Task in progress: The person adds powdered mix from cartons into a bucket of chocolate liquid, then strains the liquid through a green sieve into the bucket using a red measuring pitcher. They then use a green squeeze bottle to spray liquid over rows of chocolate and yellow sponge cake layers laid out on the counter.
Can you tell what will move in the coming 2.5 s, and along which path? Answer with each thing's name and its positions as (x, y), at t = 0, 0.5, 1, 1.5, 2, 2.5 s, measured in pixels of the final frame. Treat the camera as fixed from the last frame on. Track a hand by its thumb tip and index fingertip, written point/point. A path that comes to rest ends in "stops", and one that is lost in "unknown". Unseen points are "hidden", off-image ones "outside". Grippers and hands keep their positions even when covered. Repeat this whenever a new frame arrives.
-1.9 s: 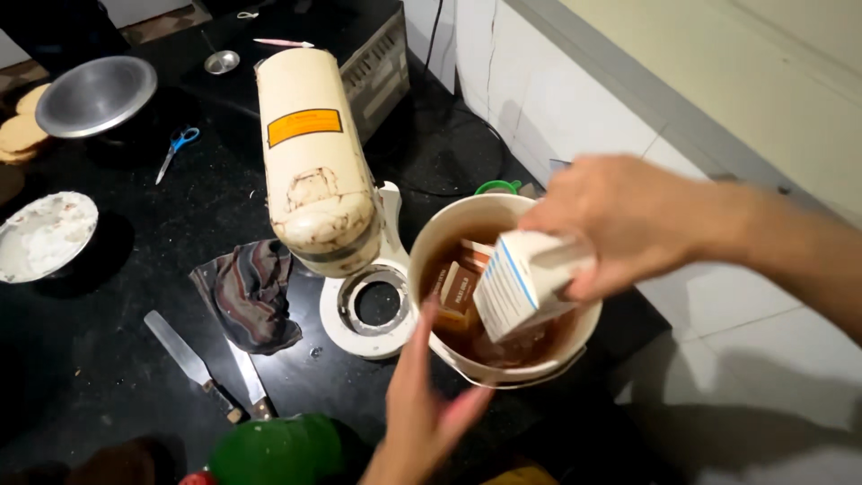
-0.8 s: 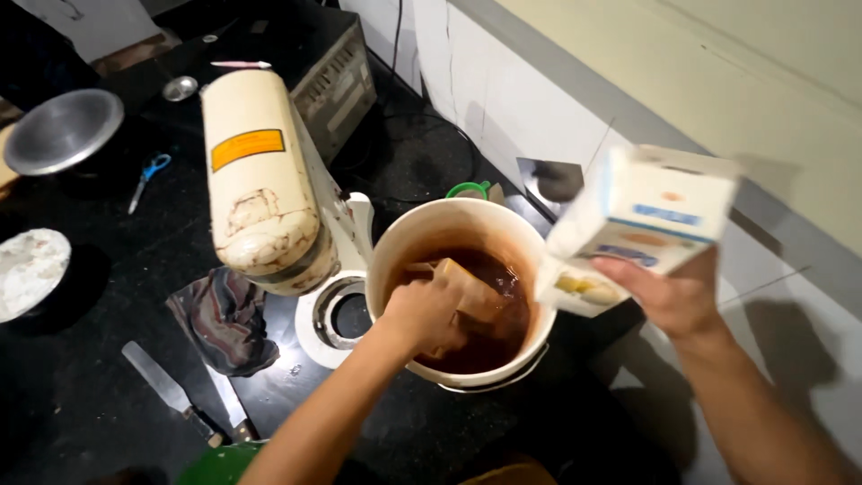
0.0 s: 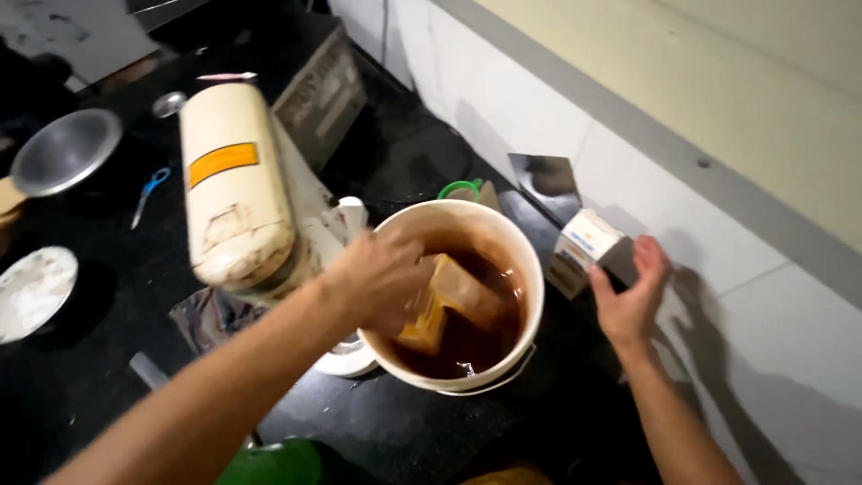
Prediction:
brown and yellow carton: (422, 317) (453, 233) (640, 261) (579, 293) (610, 299) hidden
brown and yellow carton: (467, 291) (467, 291) (459, 308) (468, 279) (488, 267) (604, 280)
left hand: (403, 307)/(414, 273) (439, 240)/(453, 111) (420, 324)/(440, 283) (440, 283)/(445, 247) (503, 230)/(554, 143) (430, 233)/(406, 136)
right hand: (584, 268)/(640, 236) (446, 265)/(486, 184) (611, 299)/(661, 244) (549, 314)/(601, 278) (467, 290)/(496, 195) (576, 329)/(591, 278)

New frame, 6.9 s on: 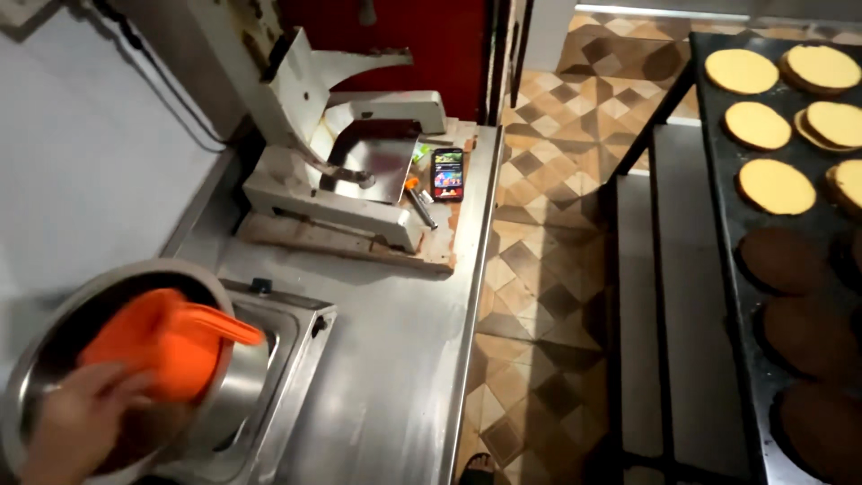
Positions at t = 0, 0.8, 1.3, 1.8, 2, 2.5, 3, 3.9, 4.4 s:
orange-red measuring pitcher: (159, 345) (148, 284) outside outside outside outside stops
left hand: (125, 385)/(117, 377) (212, 399)/(221, 390) outside outside outside outside outside outside outside

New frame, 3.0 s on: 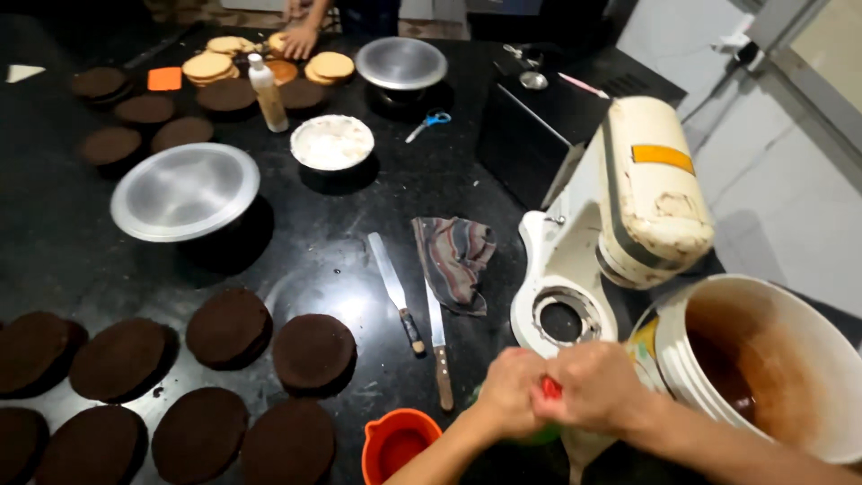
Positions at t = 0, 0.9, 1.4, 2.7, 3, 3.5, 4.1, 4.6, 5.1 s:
orange-red measuring pitcher: (401, 447) (401, 447) (401, 447) (401, 447) (401, 447) (541, 483) (719, 366) (726, 410) (817, 354)
green plastic squeeze bottle: (536, 423) (531, 438) (536, 402) (548, 392) (525, 392) (534, 389) hidden hidden hidden
small red bottle cap: (550, 388) hidden hidden (524, 461) stops
green sieve with handle: (595, 421) (595, 421) (595, 421) (633, 333) (576, 323) (576, 323) (576, 323) (576, 323) (691, 318)
translucent beige funnel: (583, 449) (583, 449) (583, 449) (651, 298) (782, 290) stops
left hand: (555, 395)/(547, 385) (566, 424)/(565, 401) (558, 398)/(551, 388) (570, 375)/(564, 358) (573, 359)/(560, 346) (557, 352)/(553, 331) (567, 425)/(558, 360) (553, 376)/(532, 290) (645, 388)/(672, 380)
right hand: (533, 391)/(557, 382) (578, 419)/(559, 401) outside (634, 402)/(643, 376) outside/(561, 475) outside (714, 377)/(712, 366) (699, 398)/(691, 387) outside/(860, 389)

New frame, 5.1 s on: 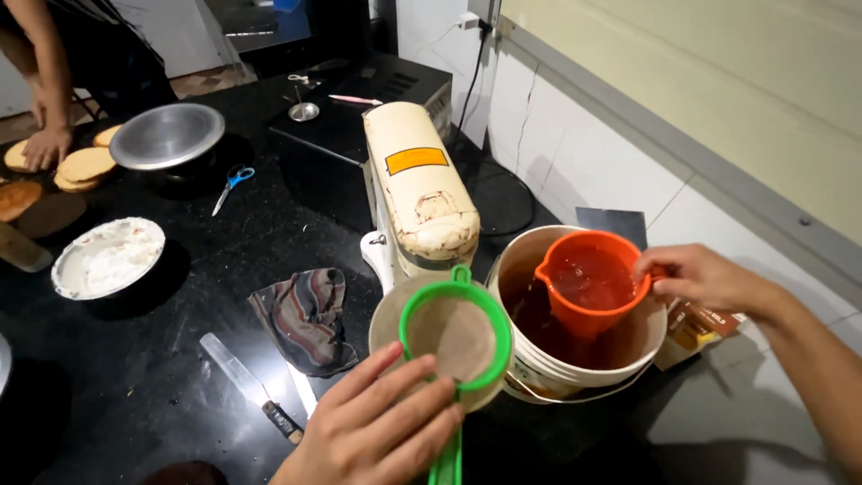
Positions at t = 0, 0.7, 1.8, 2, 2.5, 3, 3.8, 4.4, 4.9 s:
orange-red measuring pitcher: (593, 280) (563, 260) (549, 228) (548, 228) (549, 227) (535, 228) (509, 221) (599, 265) (587, 330)
green sieve with handle: (454, 335) (463, 325) (464, 310) (465, 311) (466, 312) (464, 313) (455, 312) (451, 310) (475, 328)
left hand: (441, 424)/(455, 409) (444, 415)/(468, 386) (460, 401)/(478, 366) (461, 402)/(479, 367) (459, 401)/(478, 368) (458, 402)/(475, 369) (449, 405)/(464, 371) (439, 402)/(455, 368) (425, 420)/(424, 379)
right hand: (659, 290)/(638, 284) (653, 232)/(627, 234) (634, 198)/(594, 193) (631, 198)/(588, 194) (626, 207)/(577, 201) (624, 207)/(556, 211) (597, 266)/(531, 265) (641, 300)/(646, 273) (543, 428)/(544, 412)

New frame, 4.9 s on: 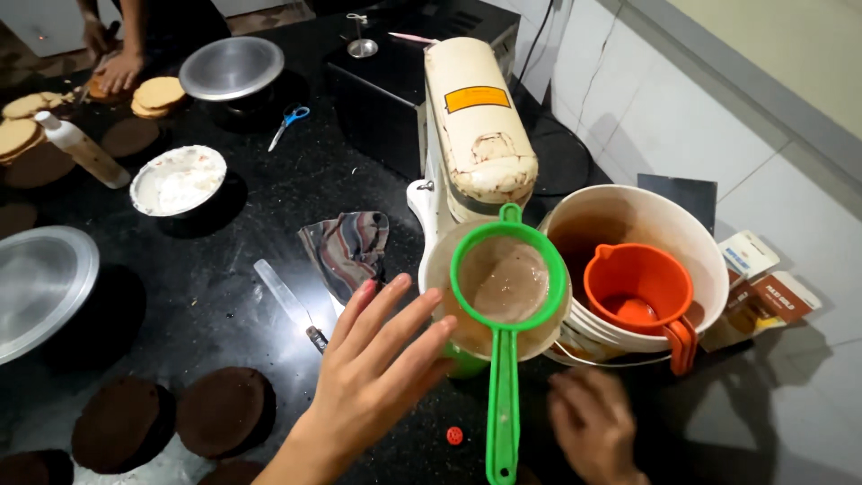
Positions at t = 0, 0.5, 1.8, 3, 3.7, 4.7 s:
orange-red measuring pitcher: (638, 290) (638, 290) (638, 290) (605, 286) (618, 231) (590, 194)
green sieve with handle: (508, 276) (506, 273) (504, 262) (506, 270) (490, 254) (481, 240)
translucent beige funnel: (494, 290) (492, 285) (480, 258) (476, 267) stops
left hand: (445, 361)/(448, 319) (424, 383)/(407, 349) (435, 417)/(433, 391) (389, 409)/(400, 412) (533, 388)/(567, 369) (502, 390)/(531, 361)
right hand: (564, 391)/(568, 375) (532, 353)/(531, 290) (546, 315)/(534, 298) (571, 269)/(574, 270) (668, 237)/(660, 236) (674, 164)/(634, 168)

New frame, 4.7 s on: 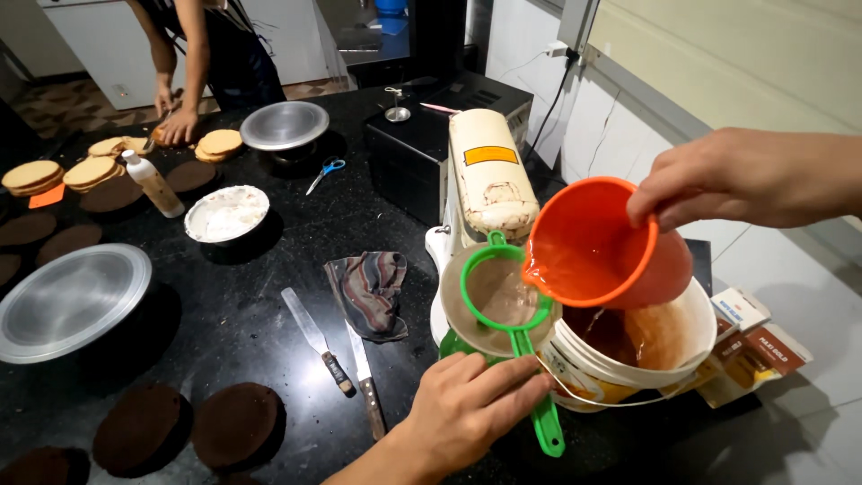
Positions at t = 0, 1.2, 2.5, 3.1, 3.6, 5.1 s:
orange-red measuring pitcher: (599, 245) (595, 222) (676, 314) (639, 329) stops
green plastic squeeze bottle: (458, 350) (458, 350) (458, 350) (458, 350) (458, 350) (470, 380)
small red bottle cap: hidden hidden hidden (427, 415) (416, 455) (514, 329)
green sieve with handle: (505, 287) (506, 285) (510, 309) (521, 305) (533, 295) (667, 312)
translucent beige funnel: (498, 296) (498, 296) (498, 296) (526, 302) (520, 283) hidden
left hand: (522, 403)/(548, 376) (517, 396)/(542, 371) (429, 411)/(421, 394) (440, 424)/(431, 395) (424, 458)/(424, 435) (525, 341)/(513, 318)
right hand: (668, 225)/(636, 228) (654, 216)/(607, 212) (720, 364)/(731, 348) (566, 366)/(573, 307) (565, 338)/(560, 317) (650, 307)/(643, 289)

